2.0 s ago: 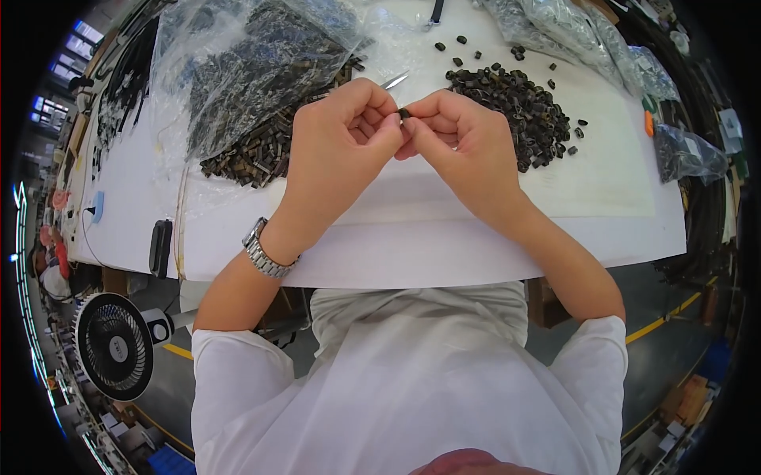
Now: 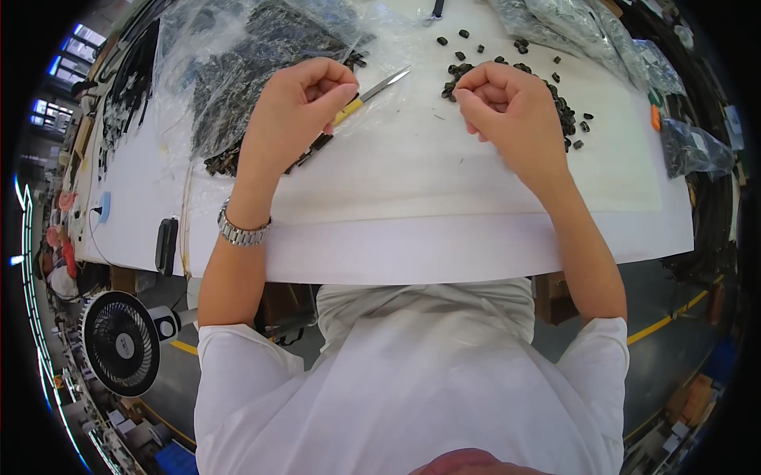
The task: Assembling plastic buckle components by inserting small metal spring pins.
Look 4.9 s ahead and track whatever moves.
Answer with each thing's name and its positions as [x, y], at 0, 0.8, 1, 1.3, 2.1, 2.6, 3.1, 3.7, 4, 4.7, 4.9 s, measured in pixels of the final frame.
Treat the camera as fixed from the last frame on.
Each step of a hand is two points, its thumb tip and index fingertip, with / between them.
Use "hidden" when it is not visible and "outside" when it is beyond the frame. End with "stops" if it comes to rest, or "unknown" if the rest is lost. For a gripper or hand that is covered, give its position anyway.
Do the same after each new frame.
small dark plastic buckle: hidden [356, 74] [403, 102] [407, 108] [406, 148] [400, 127] [405, 126] [403, 127] [411, 150] [415, 121] [413, 124]
left hand: [356, 89]/[355, 90] [358, 89]/[358, 83] [399, 103]/[400, 96] [400, 112]/[402, 108] [397, 146]/[403, 150] [389, 132]/[388, 132] [394, 127]/[388, 128] [389, 122]/[391, 118] [404, 145]/[401, 146] [405, 117]/[410, 121] [401, 116]/[415, 120]
right hand: [459, 97]/[459, 101] [402, 140]/[398, 126] [417, 115]/[409, 112] [428, 110]/[421, 109] [423, 135]/[411, 130] [408, 122]/[412, 129] [411, 113]/[402, 124] [415, 121]/[406, 129] [418, 144]/[417, 146] [421, 126]/[429, 120] [425, 127]/[418, 110]

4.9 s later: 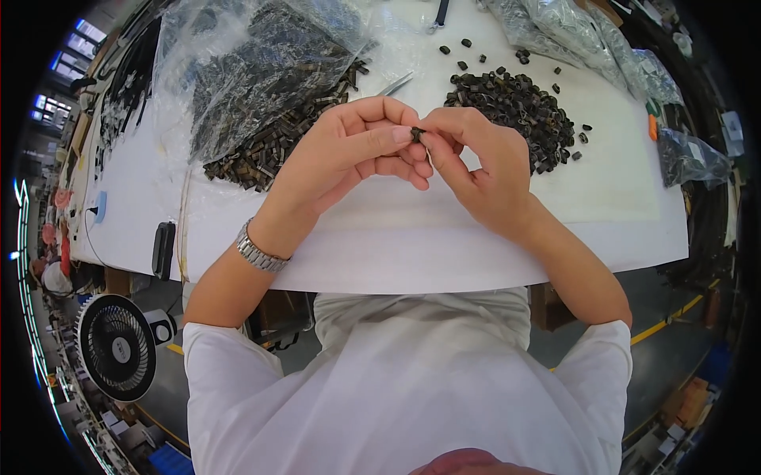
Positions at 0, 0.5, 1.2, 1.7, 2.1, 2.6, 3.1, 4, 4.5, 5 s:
small dark plastic buckle: [417, 134] [405, 128] [407, 133] [410, 125] [409, 130] [409, 123] [409, 132] [414, 124] [414, 125] [416, 117]
left hand: [406, 126]/[419, 130] [393, 134]/[393, 123] [397, 135]/[396, 127] [398, 133]/[397, 122] [396, 131]/[398, 124] [393, 124]/[395, 121] [397, 133]/[400, 131] [403, 121]/[402, 121] [398, 125]/[400, 123] [403, 126]/[408, 119]
right hand: [428, 137]/[422, 121] [416, 137]/[410, 119] [410, 144]/[409, 137] [413, 137]/[419, 138] [409, 143]/[418, 136] [419, 133]/[413, 134] [423, 133]/[411, 137] [426, 117]/[406, 135] [427, 124]/[409, 141] [428, 120]/[407, 130]

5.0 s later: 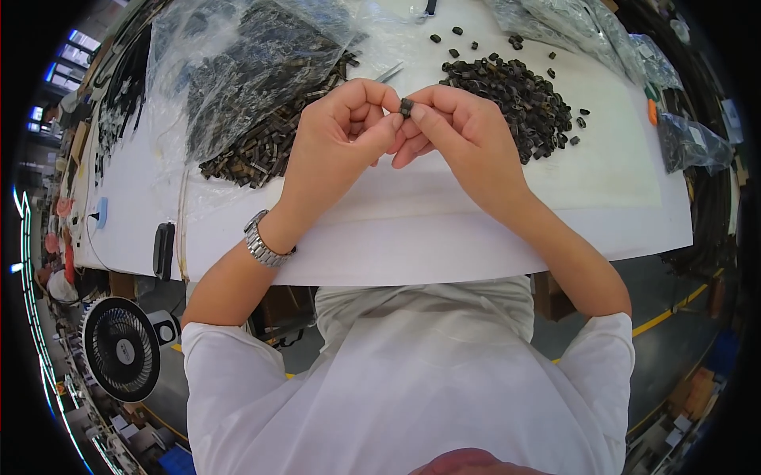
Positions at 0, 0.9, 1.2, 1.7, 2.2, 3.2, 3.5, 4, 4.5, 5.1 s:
small dark plastic buckle: hidden hidden hidden hidden [340, 95] [399, 105] [396, 107] [401, 115] [400, 105] [397, 112]
left hand: [393, 117]/[399, 109] [314, 84]/[316, 79] [315, 96]/[316, 86] [317, 101]/[322, 89] [328, 100]/[334, 86] [397, 112]/[405, 97] [397, 108]/[404, 96] [390, 103]/[397, 100] [399, 111]/[406, 103] [395, 116]/[403, 106]
right hand: [418, 109]/[397, 120] [487, 97]/[490, 108] [457, 120]/[447, 89] [407, 136]/[397, 123] [406, 125]/[394, 118] [420, 104]/[405, 109] [417, 103]/[408, 110] [418, 110]/[405, 120] [420, 110]/[405, 114] [410, 118]/[405, 119]

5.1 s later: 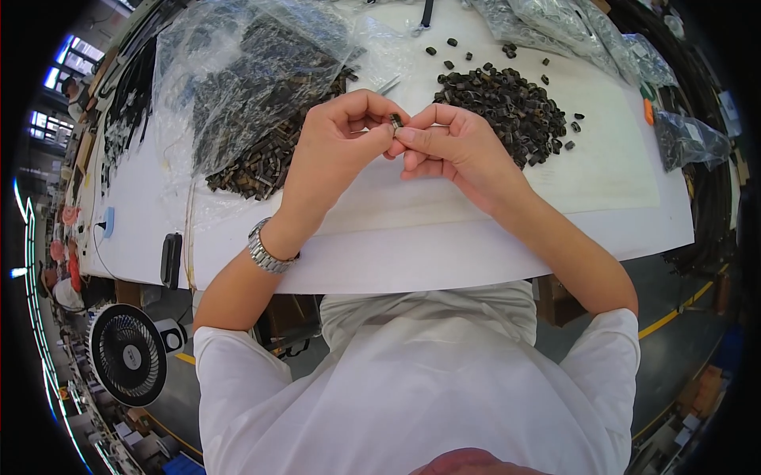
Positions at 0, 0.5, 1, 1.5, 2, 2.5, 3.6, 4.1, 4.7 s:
small dark plastic buckle: [396, 122] [399, 126] [407, 122] [409, 118] [411, 120] [414, 123] [420, 122] [422, 126] [407, 118]
left hand: [394, 127]/[402, 117] [393, 132]/[396, 126] [398, 127]/[393, 125] [405, 124]/[395, 119] [407, 139]/[400, 131] [405, 133]/[399, 127] [413, 130]/[408, 132] [408, 125]/[419, 119] [399, 127]/[391, 118]
right hand: [408, 128]/[403, 129] [407, 128]/[404, 138] [415, 127]/[417, 133] [415, 113]/[407, 118] [420, 120]/[408, 130] [422, 122]/[416, 125] [429, 128]/[426, 124] [436, 126]/[424, 115] [418, 125]/[410, 107]

